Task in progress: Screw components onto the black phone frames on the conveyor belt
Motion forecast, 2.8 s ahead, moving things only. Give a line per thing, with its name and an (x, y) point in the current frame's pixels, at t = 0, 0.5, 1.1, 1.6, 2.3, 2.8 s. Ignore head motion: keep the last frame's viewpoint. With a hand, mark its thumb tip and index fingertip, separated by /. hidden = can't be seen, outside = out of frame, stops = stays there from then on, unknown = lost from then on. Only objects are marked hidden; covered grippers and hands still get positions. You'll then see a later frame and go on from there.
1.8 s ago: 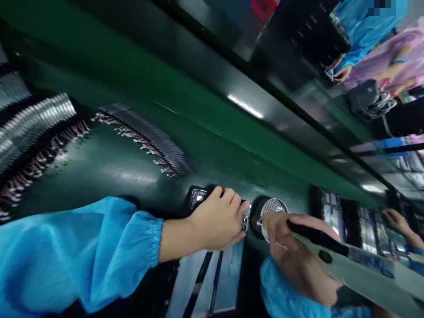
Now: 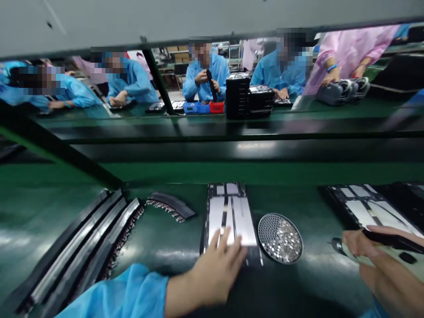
white electric screwdriver: hidden (398, 237) hidden outside (376, 219) (333, 232)
black phone frame with silver panel: (229, 221) (211, 154) stops
black phone frame with silver panel: (368, 210) (368, 210) (364, 210) (254, 209) (228, 287) (228, 287)
left hand: (237, 280)/(249, 251) (273, 186)/(272, 182) (383, 257)/(383, 232) (216, 242)/(248, 227) (200, 241)/(200, 230) (198, 220)/(197, 207)

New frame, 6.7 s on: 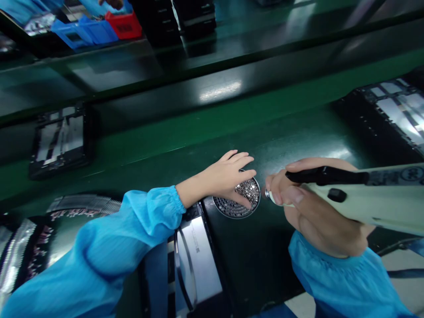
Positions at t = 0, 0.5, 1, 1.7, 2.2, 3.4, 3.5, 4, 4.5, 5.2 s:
white electric screwdriver: hidden hidden (358, 202) (275, 192) (275, 195) (312, 175) (304, 144) (174, 199) (136, 193) (135, 195)
small black component with wires: hidden hidden hidden (124, 206) (120, 202) (184, 200) (188, 201) (184, 198) (189, 196) (188, 197)
left hand: (247, 208)/(252, 176) (250, 205)/(257, 172) (184, 176)/(201, 167) (128, 212)/(124, 210) (123, 208)/(123, 213) (188, 197)/(193, 197) (191, 198)/(197, 197) (196, 223)/(197, 200) (198, 221)/(194, 196) (196, 220)/(193, 196)

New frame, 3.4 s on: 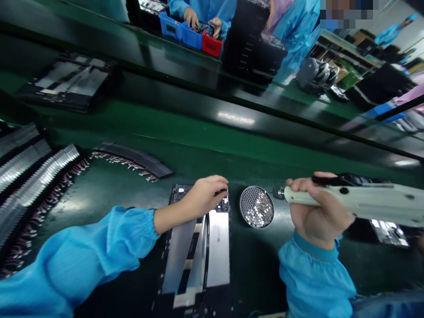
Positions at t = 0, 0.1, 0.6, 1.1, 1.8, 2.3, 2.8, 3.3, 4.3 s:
white electric screwdriver: (358, 198) (356, 184) (302, 181) (267, 171) (258, 171) (264, 172) (315, 209) (310, 207) (255, 199)
left hand: (227, 191)/(228, 193) (228, 192)/(229, 194) (225, 214)/(227, 196) (226, 213)/(226, 193) (227, 212)/(226, 192) (226, 212)/(226, 193) (224, 213)/(229, 201) (223, 215)/(229, 197) (224, 217)/(223, 193)
right hand: (312, 187)/(318, 176) (313, 175)/(319, 166) (272, 178)/(277, 165) (240, 173)/(240, 163) (236, 175)/(236, 164) (236, 173)/(237, 167) (282, 206)/(284, 192) (276, 203)/(278, 191) (232, 198)/(228, 183)

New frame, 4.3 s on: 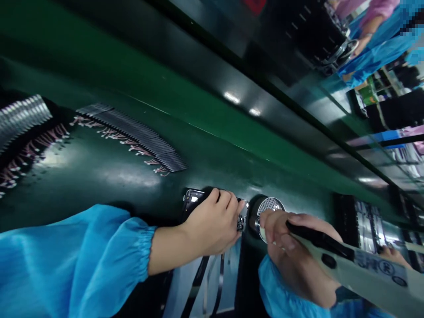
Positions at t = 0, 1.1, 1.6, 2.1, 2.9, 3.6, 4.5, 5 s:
white electric screwdriver: hidden hidden outside outside outside (366, 271) stops
black phone frame with silver panel: (207, 263) (207, 263) (207, 263) (203, 224) (220, 99) stops
round perforated screw tray: (270, 215) (270, 215) (270, 215) (270, 215) (269, 217) (209, 235) (207, 232) (205, 231)
left hand: (241, 229)/(241, 200) (236, 225)/(237, 203) (234, 224)/(233, 212) (201, 273)/(221, 262) (255, 233)/(277, 195) (172, 230)/(186, 192) (204, 261)/(216, 237) (210, 246)/(216, 210)
right hand: (284, 235)/(297, 224) (272, 231)/(283, 224) (359, 253)/(377, 249) (366, 235)/(374, 228) (350, 211)/(359, 210) (208, 261)/(220, 205) (206, 255)/(219, 194) (231, 208)/(208, 187)

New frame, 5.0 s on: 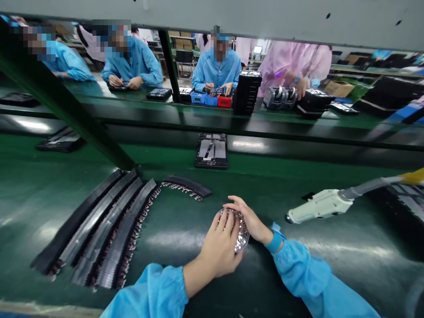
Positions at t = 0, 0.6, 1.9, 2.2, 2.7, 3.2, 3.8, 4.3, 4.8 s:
round perforated screw tray: (232, 231) (224, 235) (226, 238) (225, 233) (225, 229) (225, 229) (224, 223) (226, 222) (228, 222)
left hand: (244, 251)/(239, 219) (246, 249)/(241, 223) (238, 264)/(237, 238) (239, 250)/(232, 222) (238, 246)/(234, 217) (241, 244)/(237, 216) (224, 236)/(232, 209) (229, 233)/(230, 213) (225, 233)/(231, 212)
right hand: (240, 205)/(227, 202) (230, 212)/(216, 208) (237, 217)/(227, 217) (232, 212)/(221, 212) (232, 206)/(222, 207) (231, 206)/(222, 206) (230, 203)/(222, 203) (234, 203)/(225, 206) (235, 205)/(227, 203)

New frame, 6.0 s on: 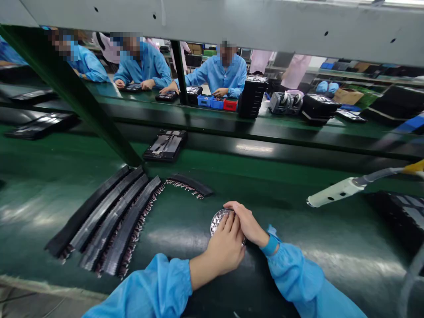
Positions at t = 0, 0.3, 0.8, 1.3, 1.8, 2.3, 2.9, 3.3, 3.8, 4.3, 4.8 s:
left hand: (246, 248)/(244, 224) (238, 256)/(236, 227) (237, 253)/(235, 226) (238, 254)/(237, 226) (236, 256)/(238, 228) (239, 263)/(240, 230) (247, 249)/(242, 222) (246, 255)/(245, 226) (250, 243)/(250, 225) (244, 256)/(241, 231) (245, 253)/(243, 229)
right hand: (236, 203)/(225, 208) (244, 209)/(233, 212) (243, 210)/(234, 212) (242, 213)/(236, 212) (240, 213)/(234, 210) (241, 217)/(236, 214) (241, 207)/(231, 207) (242, 206)/(232, 207) (238, 203)/(227, 205) (240, 212)/(232, 213) (246, 210)/(238, 210)

